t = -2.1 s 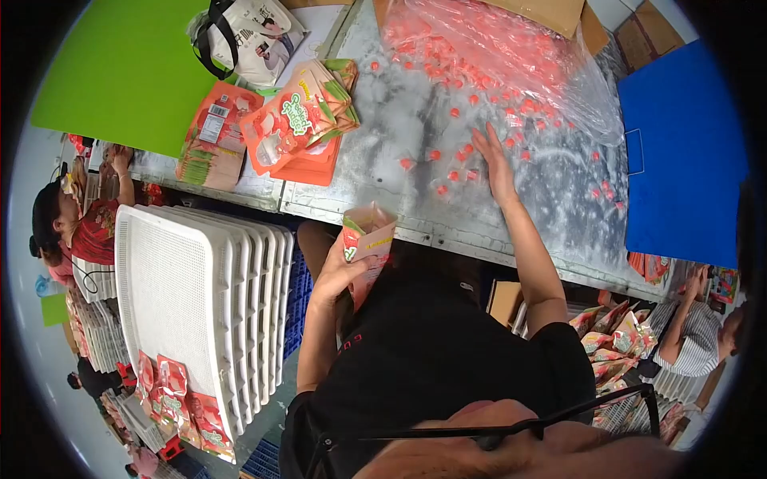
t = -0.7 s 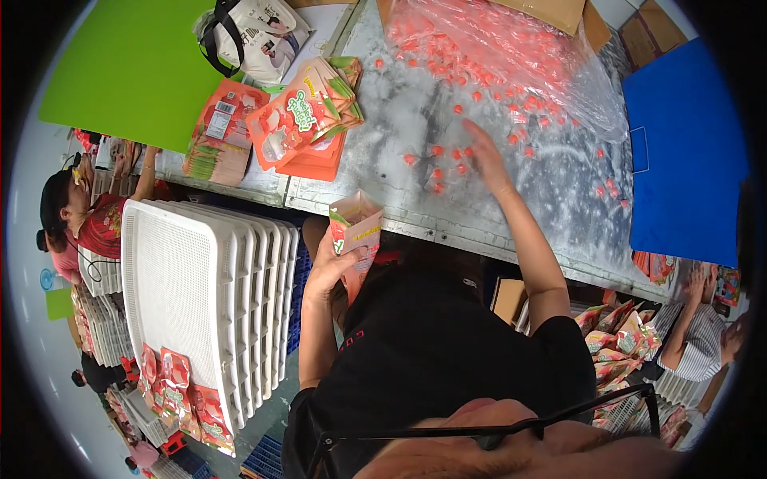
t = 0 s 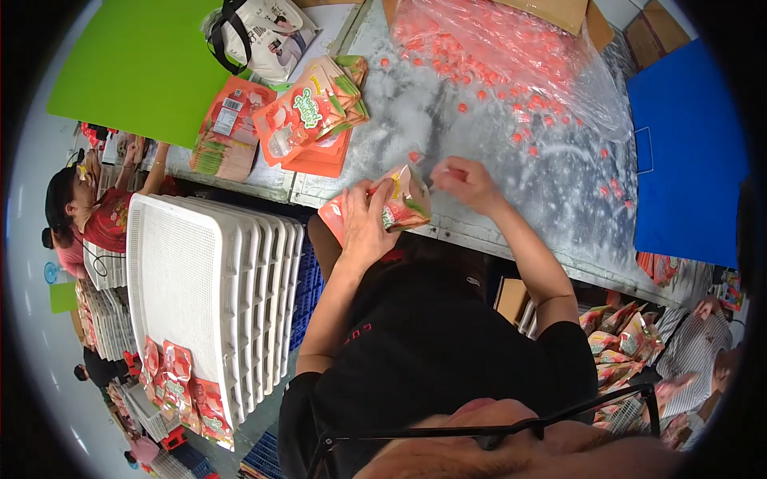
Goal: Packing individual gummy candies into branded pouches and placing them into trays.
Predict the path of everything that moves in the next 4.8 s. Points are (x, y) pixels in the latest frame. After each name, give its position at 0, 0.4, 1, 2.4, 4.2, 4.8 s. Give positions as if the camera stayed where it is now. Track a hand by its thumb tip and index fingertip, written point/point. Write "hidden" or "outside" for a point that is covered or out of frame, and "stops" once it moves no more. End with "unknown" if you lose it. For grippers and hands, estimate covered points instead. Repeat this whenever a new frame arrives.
red Peeled Fudge pouch: (381, 206) (395, 204) (390, 198) (356, 199) (363, 201) (366, 201)
handful of wrapped pink gummies: (453, 176) (425, 184) hidden hidden hidden hidden
handful of wrapped pink gummies: hidden hidden (520, 133) (412, 153) hidden hidden
handful of wrapped pink gummies: hidden hidden hidden hidden (476, 131) (466, 151)
left hand: (393, 227)/(388, 181) (418, 223)/(403, 177) (398, 216)/(371, 177) (372, 214)/(348, 178) (387, 215)/(350, 188) unknown
right hand: (440, 176)/(439, 172) (417, 173)/(418, 163) (502, 143)/(507, 132) (400, 162)/(402, 161) (478, 135)/(485, 113) (486, 167)/(483, 140)

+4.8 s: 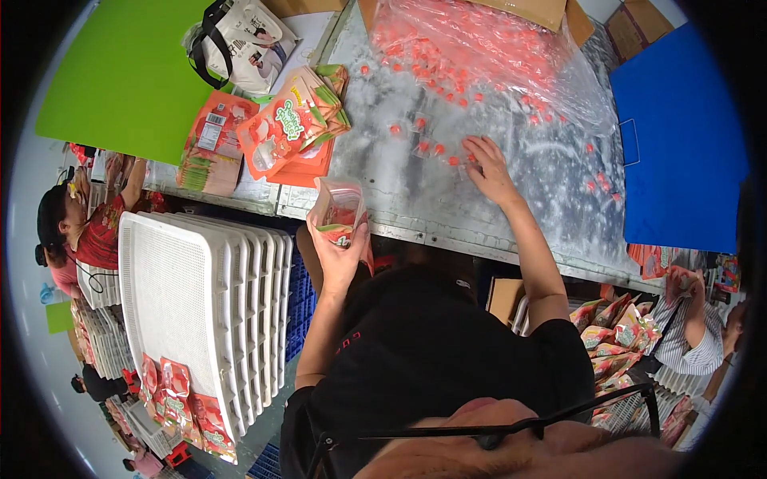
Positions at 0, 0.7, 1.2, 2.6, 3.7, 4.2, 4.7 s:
red Peeled Fudge pouch: (351, 210) (354, 211) (398, 188) (395, 171) (404, 213) (392, 208) (391, 215)
handful of wrapped pink gummies: (449, 153) (445, 166) (458, 138) hidden hidden hidden hidden
right hand: (469, 168)/(466, 142) (431, 177)/(431, 164) (469, 115)/(460, 117) (445, 175)/(440, 168) (428, 213)/(428, 212) (425, 213)/(418, 208) (415, 181)/(411, 173)

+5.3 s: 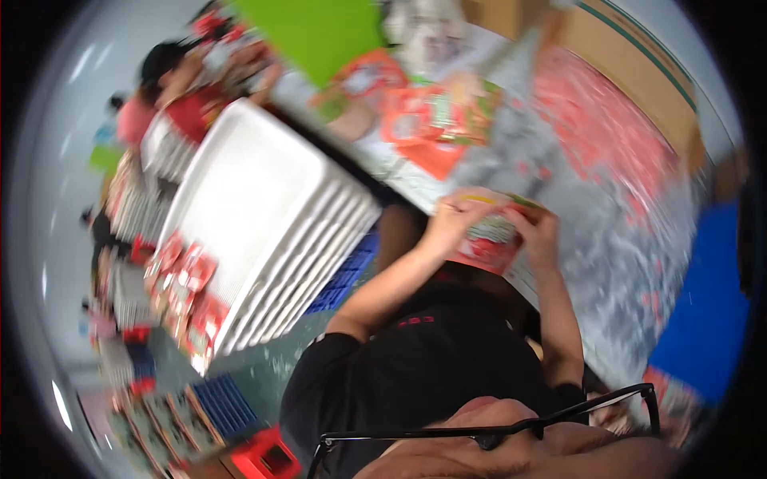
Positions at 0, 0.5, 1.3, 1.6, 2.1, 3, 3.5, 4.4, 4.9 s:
red Peeled Fudge pouch: (489, 232) (422, 222) (204, 298) (198, 309) (211, 309) stops
red Peeled Fudge pouch: (431, 116) (431, 116) (431, 116) (431, 116) (435, 120) (477, 201) (474, 204) (481, 205) (459, 244)
left hand: (491, 206)/(498, 201) (393, 190)/(412, 190) (220, 260)/(197, 250) (217, 283)/(202, 274) (464, 121)/(440, 106) (492, 235)/(485, 236) (504, 232)/(500, 235) (498, 232)/(492, 234) (483, 261)/(476, 263)
right hand: (508, 212)/(506, 202) (470, 175)/(459, 164) (519, 200)/(513, 200) (527, 198)/(523, 197) (508, 194)/(513, 182) (578, 144)/(590, 134) (516, 234)/(516, 216) (502, 249)/(507, 245) (493, 267)/(499, 262)

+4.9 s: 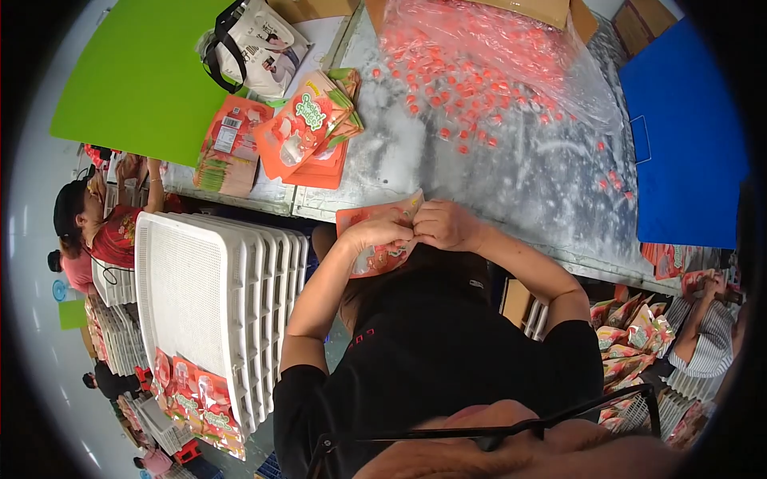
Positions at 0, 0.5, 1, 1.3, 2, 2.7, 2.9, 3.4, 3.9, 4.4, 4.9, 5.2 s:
red Peeled Fudge pouch: (379, 236) (392, 220) (410, 222) (408, 242) (391, 256) (382, 256) (381, 256) (362, 215) (370, 208) (383, 198) (380, 194) (375, 197)
handful of wrapped pink gummies: hidden hidden hidden (463, 136) (455, 138) (459, 165) (459, 172) (424, 182) (404, 188) (415, 177) hidden hidden
left hand: (410, 238)/(405, 244) (414, 243)/(399, 243) (408, 235)/(394, 226) (413, 279)/(425, 214) (394, 264)/(395, 237) (382, 264)/(384, 237) (381, 262)/(382, 234) (374, 234)/(354, 201) (403, 221)/(379, 182) (415, 218)/(384, 175) (396, 211)/(362, 177) (390, 217)/(358, 184)
right hand: (420, 240)/(423, 233) (424, 252)/(421, 249) (411, 261)/(411, 248) (419, 272)/(428, 265) (427, 156)/(429, 131) (456, 185)/(468, 147) (443, 201)/(453, 154) (417, 190)/(420, 179) (406, 195)/(404, 190) (427, 141)/(410, 151) (447, 127)/(453, 112) (456, 139)/(459, 119)

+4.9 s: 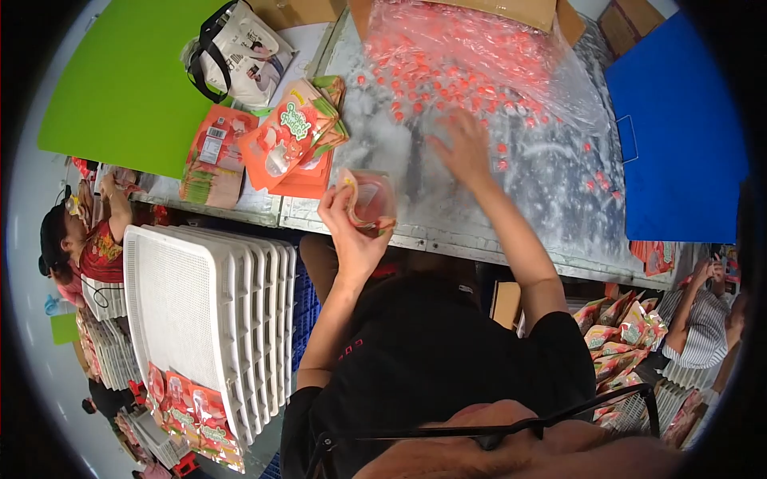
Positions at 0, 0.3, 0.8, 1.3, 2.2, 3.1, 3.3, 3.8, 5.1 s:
red Peeled Fudge pouch: (368, 204) (363, 207) (354, 213) (353, 217) (362, 214) (382, 212) (385, 205) (363, 197) (362, 211)
handful of wrapped pink gummies: (458, 122) (455, 136) (440, 163) (448, 164) (431, 165) (409, 181) hidden hidden hidden
left hand: (384, 220)/(350, 187) (378, 225)/(346, 194) (369, 230)/(336, 199) (369, 233)/(335, 202) (377, 233)/(342, 200) (416, 225)/(389, 186) (410, 214)/(391, 173) (379, 215)/(350, 181) (379, 230)/(346, 195)
right hand: (434, 134)/(440, 118) (444, 145)/(446, 125) (459, 174)/(457, 148) (481, 160)/(478, 144) (423, 189)/(420, 165) (400, 171)/(397, 164) (408, 164)/(395, 158) (398, 249)/(392, 246) (431, 132)/(436, 109)

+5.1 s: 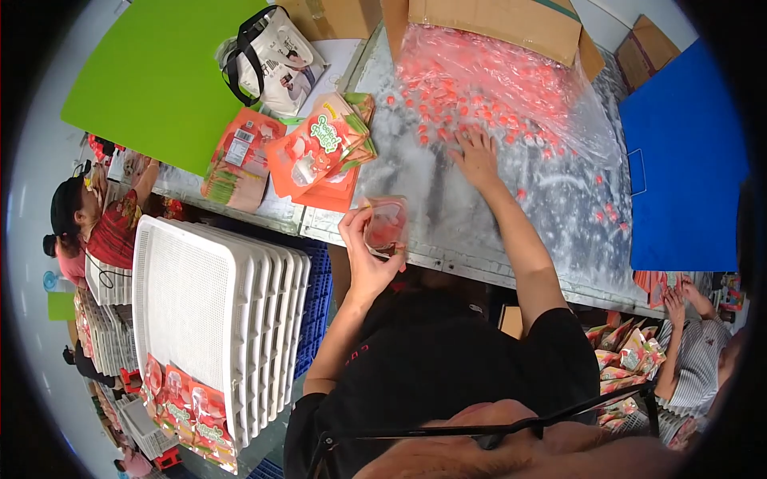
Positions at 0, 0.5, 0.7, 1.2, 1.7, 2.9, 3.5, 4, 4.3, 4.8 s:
red Peeled Fudge pouch: (383, 226) (379, 225) (379, 227) (380, 230) (383, 226) (370, 213) (400, 202) (397, 202) (396, 212) (404, 220)
handful of wrapped pink gummies: (471, 137) (478, 196) (479, 195) (473, 201) (473, 201) (416, 195) (414, 177) hidden hidden hidden
left hand: (397, 246)/(370, 210) (393, 247)/(363, 211) (392, 250)/(362, 214) (394, 252)/(365, 216) (395, 250)/(370, 214) (388, 231)/(346, 195) (414, 228)/(379, 180) (426, 212)/(365, 184) (404, 245)/(380, 179) (419, 239)/(410, 197)
right hand: (449, 155)/(455, 133) (518, 184)/(517, 168) (481, 185)/(481, 166) (457, 162)/(441, 146) (491, 195)/(484, 170) (402, 198)/(405, 190) (418, 166)/(413, 158) (415, 209)/(406, 197) (422, 233)/(417, 223) (435, 237)/(436, 234)

